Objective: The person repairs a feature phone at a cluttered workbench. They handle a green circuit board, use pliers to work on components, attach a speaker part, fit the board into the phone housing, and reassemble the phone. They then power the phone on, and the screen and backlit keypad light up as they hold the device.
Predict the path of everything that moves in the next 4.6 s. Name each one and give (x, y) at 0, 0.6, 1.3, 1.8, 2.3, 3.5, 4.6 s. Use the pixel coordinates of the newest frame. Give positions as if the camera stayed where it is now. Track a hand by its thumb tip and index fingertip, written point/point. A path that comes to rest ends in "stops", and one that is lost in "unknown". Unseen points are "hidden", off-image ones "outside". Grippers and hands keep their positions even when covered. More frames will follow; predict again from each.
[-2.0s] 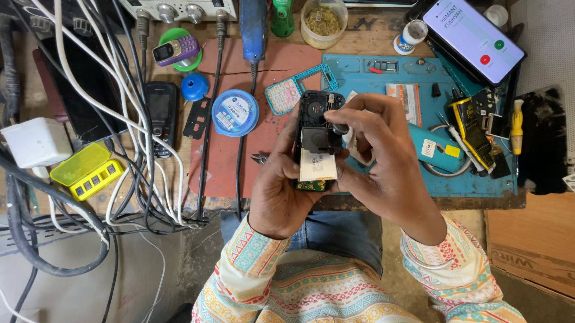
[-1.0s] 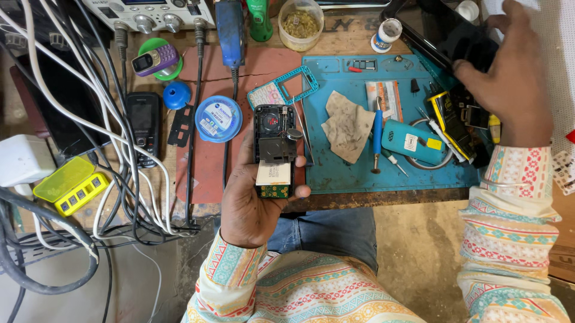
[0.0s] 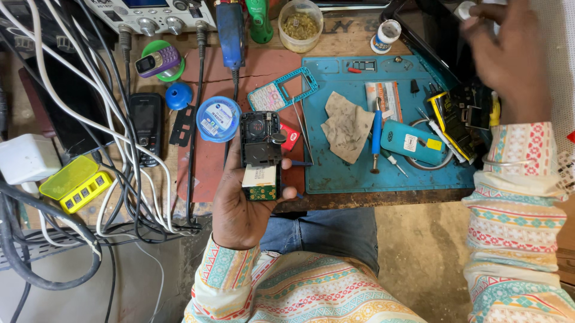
black feature phone with green circuit board: (261, 156) (243, 155) (246, 154) (266, 135) (283, 152) (291, 151) (304, 164)
smartphone with purple-tinted screen: (440, 38) (440, 38) (454, 29) hidden hidden hidden hidden
left hand: (244, 166)/(247, 124) (221, 165)/(228, 128) (224, 165)/(231, 126) (242, 143)/(252, 106) (272, 165)/(270, 127) (284, 168)/(287, 133) (296, 178)/(295, 142)
right hand: (479, 38)/(490, 10) (509, 40)/(496, 37) (448, 80)/(505, 15) unknown

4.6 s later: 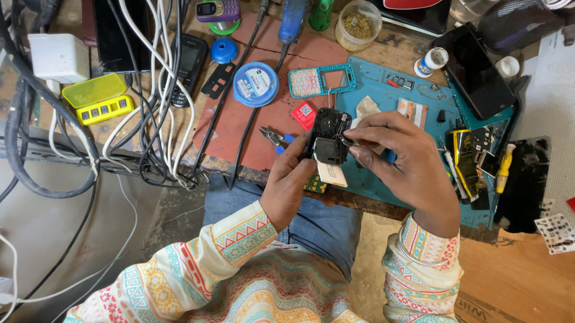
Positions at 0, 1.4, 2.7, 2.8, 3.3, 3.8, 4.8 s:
black feature phone with green circuit board: (326, 149) (338, 161) (334, 156) (334, 157) (327, 161) (333, 160) (305, 134)
left hand: (313, 160)/(321, 128) (322, 174)/(332, 135) (324, 170)/(326, 128) (324, 172)/(326, 129) (319, 177)/(318, 135) (321, 180)/(322, 137) (302, 158)/(300, 114)
right hand: (355, 151)/(351, 132) (345, 133)/(353, 108) (334, 136)/(347, 118) (332, 137)/(345, 119) (323, 145)/(330, 131) (338, 143)/(341, 121) (359, 148)/(364, 125)

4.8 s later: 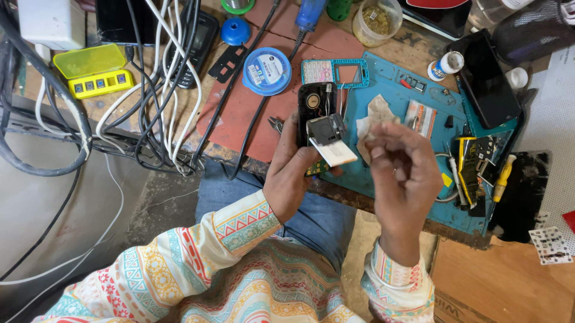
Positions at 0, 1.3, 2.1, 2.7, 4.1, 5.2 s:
black feature phone with green circuit board: (318, 128) (319, 139) (321, 139) (312, 134) (364, 163) (360, 169)
left hand: (314, 154)/(314, 108) (308, 155)/(324, 114) (304, 156)/(320, 118) (296, 149)/(320, 121) (343, 158)/(356, 130) (341, 170)/(349, 139)
right hand: (376, 149)/(384, 125) (323, 175)/(385, 123) (322, 177)/(397, 136) (326, 174)/(387, 116) (367, 166)/(390, 135) (395, 159)/(394, 144)

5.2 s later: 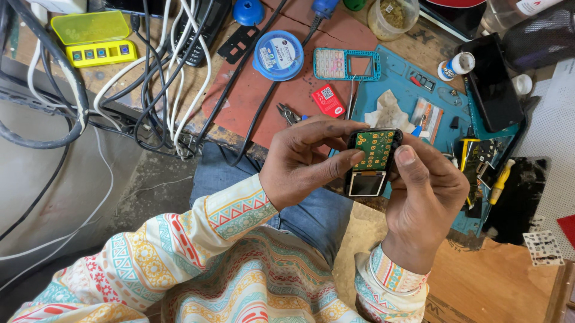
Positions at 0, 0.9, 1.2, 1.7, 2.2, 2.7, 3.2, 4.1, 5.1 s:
black feature phone with green circuit board: (372, 161) (379, 175) (376, 173) (354, 167) (361, 142) (350, 137) (331, 133) (241, 111) (312, 131)
smartphone with purple-tinted screen: hidden hidden hidden hidden hidden hidden hidden (501, 109) (504, 87)
left hand: (354, 160)/(363, 130) (359, 170)/(374, 142) (364, 167)/(372, 144) (346, 152)/(349, 139) (339, 174)/(351, 133) (339, 175)/(350, 126) (329, 167)/(337, 128) (258, 143)/(251, 110) (302, 156)/(315, 128)
right hand: (407, 154)/(406, 139) (386, 169)/(392, 150) (383, 169)/(394, 151) (359, 166)/(364, 145) (441, 159)/(415, 122) (361, 167)/(402, 132) outside (466, 149)/(474, 102) (368, 149)/(407, 116)

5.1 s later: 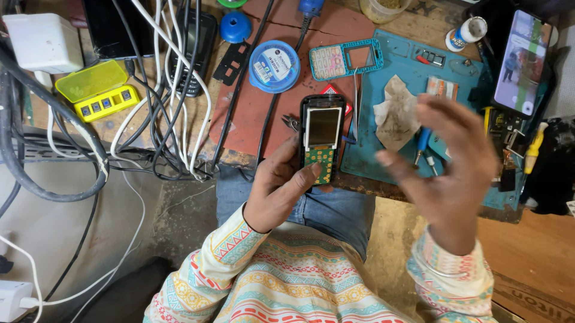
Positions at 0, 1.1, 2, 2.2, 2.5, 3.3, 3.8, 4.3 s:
black feature phone with green circuit board: (321, 141) (341, 155) (348, 150) (349, 148) (352, 153) (352, 150) (346, 168) (345, 144)
left hand: (316, 168)/(323, 136) (327, 155)/(327, 135) (335, 154)/(337, 131) (335, 154)/(336, 134) (340, 156)/(342, 127) (318, 153)/(316, 129) (324, 174)/(331, 151) (272, 118)/(302, 115)
right hand: (381, 153)/(418, 115) (354, 151)/(358, 122) (364, 152)/(363, 128) (364, 154)/(367, 132) (365, 153)/(366, 126) (375, 167)/(384, 142) (373, 181)/(380, 157) (376, 164)/(375, 135)

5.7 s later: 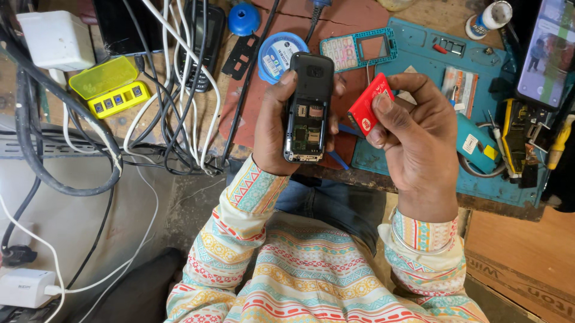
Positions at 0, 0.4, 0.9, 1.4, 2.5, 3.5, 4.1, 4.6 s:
black feature phone with green circuit board: (308, 108) (317, 116) (328, 120) (334, 123) (311, 100) (324, 90) stops
red phone battery: (371, 105) (376, 100) (356, 136) (332, 145) hidden hidden hidden hidden
metal tweezers: (369, 74) (369, 74) (369, 74) (369, 74) (369, 74) (405, 120) (404, 107) (405, 110)
left hand: (284, 73)/(328, 76) (296, 82)/(343, 100) (310, 89)/(349, 93) (318, 93)/(350, 83) (318, 126)/(314, 110) (327, 110)/(327, 89) (330, 116)/(329, 93) (330, 118)/(330, 91)
right hand: (384, 96)/(388, 83) (381, 132)/(395, 100) (363, 145)/(389, 114) (335, 147)/(342, 120) (368, 100)/(390, 76) (363, 139)/(378, 132) (355, 142)/(365, 124) (357, 136)/(364, 122)

